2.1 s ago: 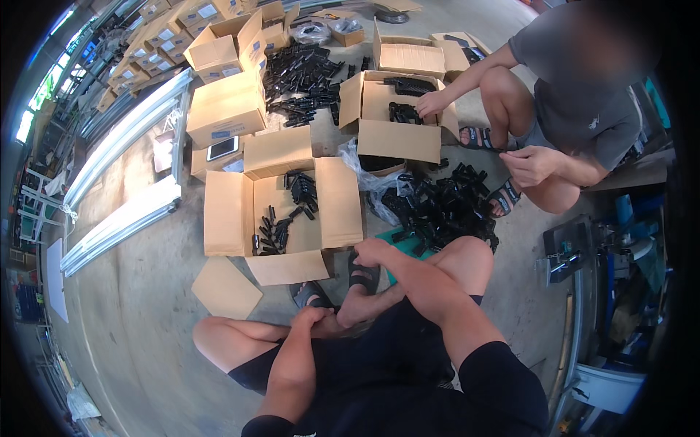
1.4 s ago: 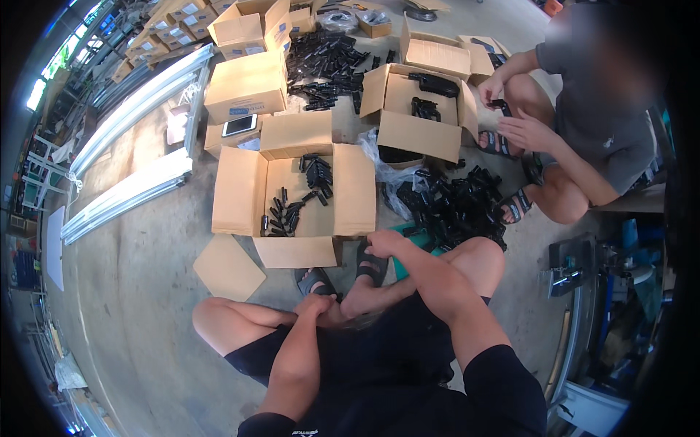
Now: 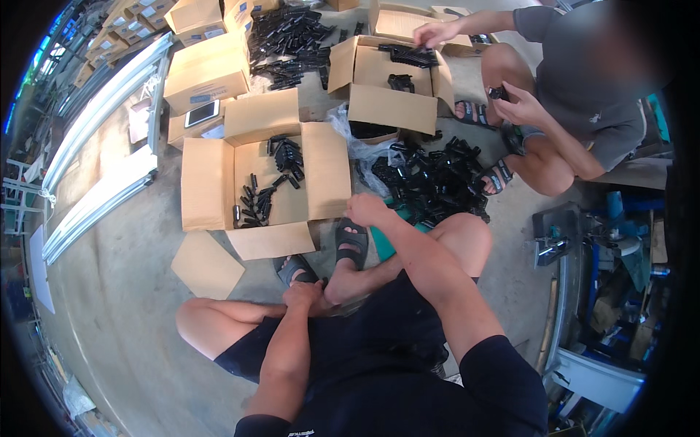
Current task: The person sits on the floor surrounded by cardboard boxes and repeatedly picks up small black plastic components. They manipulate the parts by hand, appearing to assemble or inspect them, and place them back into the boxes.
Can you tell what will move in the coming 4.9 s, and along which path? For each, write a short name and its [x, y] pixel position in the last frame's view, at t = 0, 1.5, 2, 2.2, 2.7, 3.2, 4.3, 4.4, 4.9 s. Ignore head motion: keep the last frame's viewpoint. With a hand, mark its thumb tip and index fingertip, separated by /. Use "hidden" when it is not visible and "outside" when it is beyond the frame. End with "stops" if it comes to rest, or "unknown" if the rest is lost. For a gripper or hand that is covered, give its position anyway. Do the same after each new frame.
black angled pipe-joint half: hidden hidden hidden [266, 196] [273, 187] [207, 164] [219, 190] [213, 195] [278, 224]
black angled pipe-joint half: hidden hidden hidden hidden hidden hidden [261, 188] [254, 184] [294, 207]
left hand: [320, 282]/[297, 285] [318, 283]/[301, 287] [308, 269]/[293, 265] [275, 234]/[264, 227] [285, 188]/[278, 179] [212, 177]/[205, 169] [213, 176]/[223, 171] [212, 182]/[221, 180] [260, 213]/[281, 230]
right hand: [346, 215]/[354, 211] [348, 145]/[352, 142] [386, 129]/[379, 133] [407, 125]/[399, 128] [367, 137]/[362, 141] [320, 180]/[320, 186] [274, 191]/[275, 192] [270, 188]/[270, 188] [315, 211]/[312, 213]

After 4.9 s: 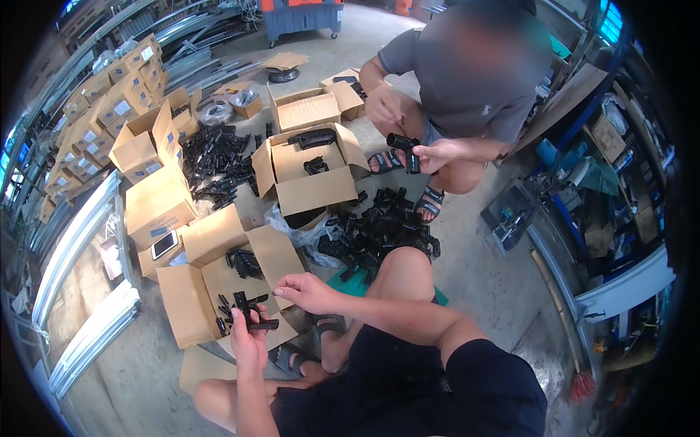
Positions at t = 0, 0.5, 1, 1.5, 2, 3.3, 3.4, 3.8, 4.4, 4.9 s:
black angled pipe-joint half: [248, 315] [256, 317] [252, 310] [270, 303] [286, 314] [269, 306] stops
black angled pipe-joint half: [258, 299] [267, 303] [279, 266] [282, 292] [283, 304] [272, 303] stops
left hand: [233, 311]/[255, 320] [235, 316]/[263, 327] [241, 313]/[262, 311] [278, 307]/[280, 300] [285, 307]/[290, 301] [276, 312]/[263, 307] stops
right hand: [275, 297]/[275, 300] [276, 289]/[265, 297] [288, 249]/[279, 256] [277, 294]/[279, 296] [277, 295]/[278, 298] [285, 279]/[280, 278] [283, 286]/[277, 284] [279, 301]/[271, 298] [286, 306]/[274, 301] [286, 306]/[275, 302]

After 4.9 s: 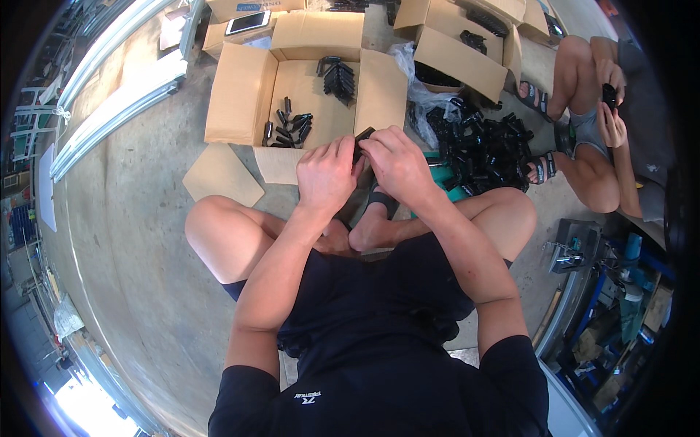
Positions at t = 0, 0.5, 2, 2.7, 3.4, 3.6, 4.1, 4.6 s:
black angled pipe-joint half: [361, 143] [363, 146] [362, 145] [366, 141] [339, 134] [338, 129] [351, 118] [345, 115]
black angled pipe-joint half: [363, 140] [366, 143] [364, 143] [370, 139] [339, 134] [338, 129] [351, 118] [345, 115]
left hand: [358, 159]/[352, 140] [357, 164]/[354, 143] [364, 160]/[352, 140] [364, 154]/[357, 134] [325, 128]/[328, 121] [323, 123]/[326, 117] [333, 111]/[338, 107] [324, 107]/[331, 103]
right hand: [374, 157]/[367, 144] [372, 163]/[372, 155] [379, 142]/[381, 114] [370, 142]/[365, 130] [443, 118]/[442, 121] [440, 134]/[441, 133] [435, 132]/[435, 131] [412, 84]/[413, 82]

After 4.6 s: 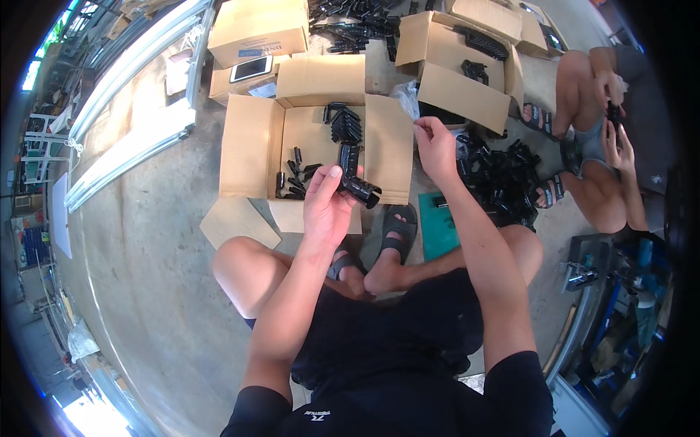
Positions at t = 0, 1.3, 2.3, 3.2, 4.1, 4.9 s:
black angled pipe-joint half: [352, 177] [346, 186] [287, 174] [361, 196] [370, 185] [380, 180]
black angled pipe-joint half: [352, 177] [346, 186] [287, 174] [361, 196] [370, 185] [380, 180]
small metal nut: [416, 123] [419, 146] hidden hidden [385, 181] [389, 181]
left hand: [332, 171]/[338, 165] [336, 182]/[336, 175] [273, 177]/[281, 160] [349, 187]/[351, 183] [360, 184]/[357, 175] [371, 183]/[367, 174]
right hand: [417, 131]/[418, 128] [423, 155]/[422, 154] [492, 222]/[490, 221] [490, 238]/[490, 235] [389, 182]/[386, 177] [391, 180]/[387, 182]

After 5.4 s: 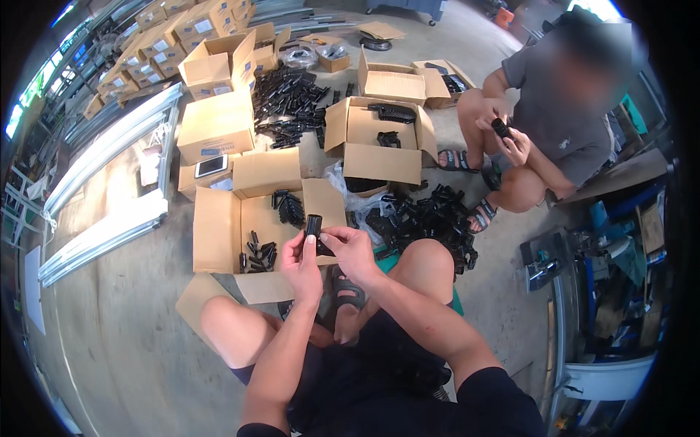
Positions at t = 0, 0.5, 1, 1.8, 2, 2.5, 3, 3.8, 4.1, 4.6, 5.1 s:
right hand: [324, 236]/[321, 236] [324, 236]/[323, 234] [329, 226]/[327, 223] [326, 230]/[323, 230] [323, 232]/[321, 232] [323, 234]/[322, 235] [320, 236]/[318, 235] [327, 235]/[325, 237] [326, 235]/[324, 235] [331, 233]/[329, 237] [332, 229]/[329, 229]

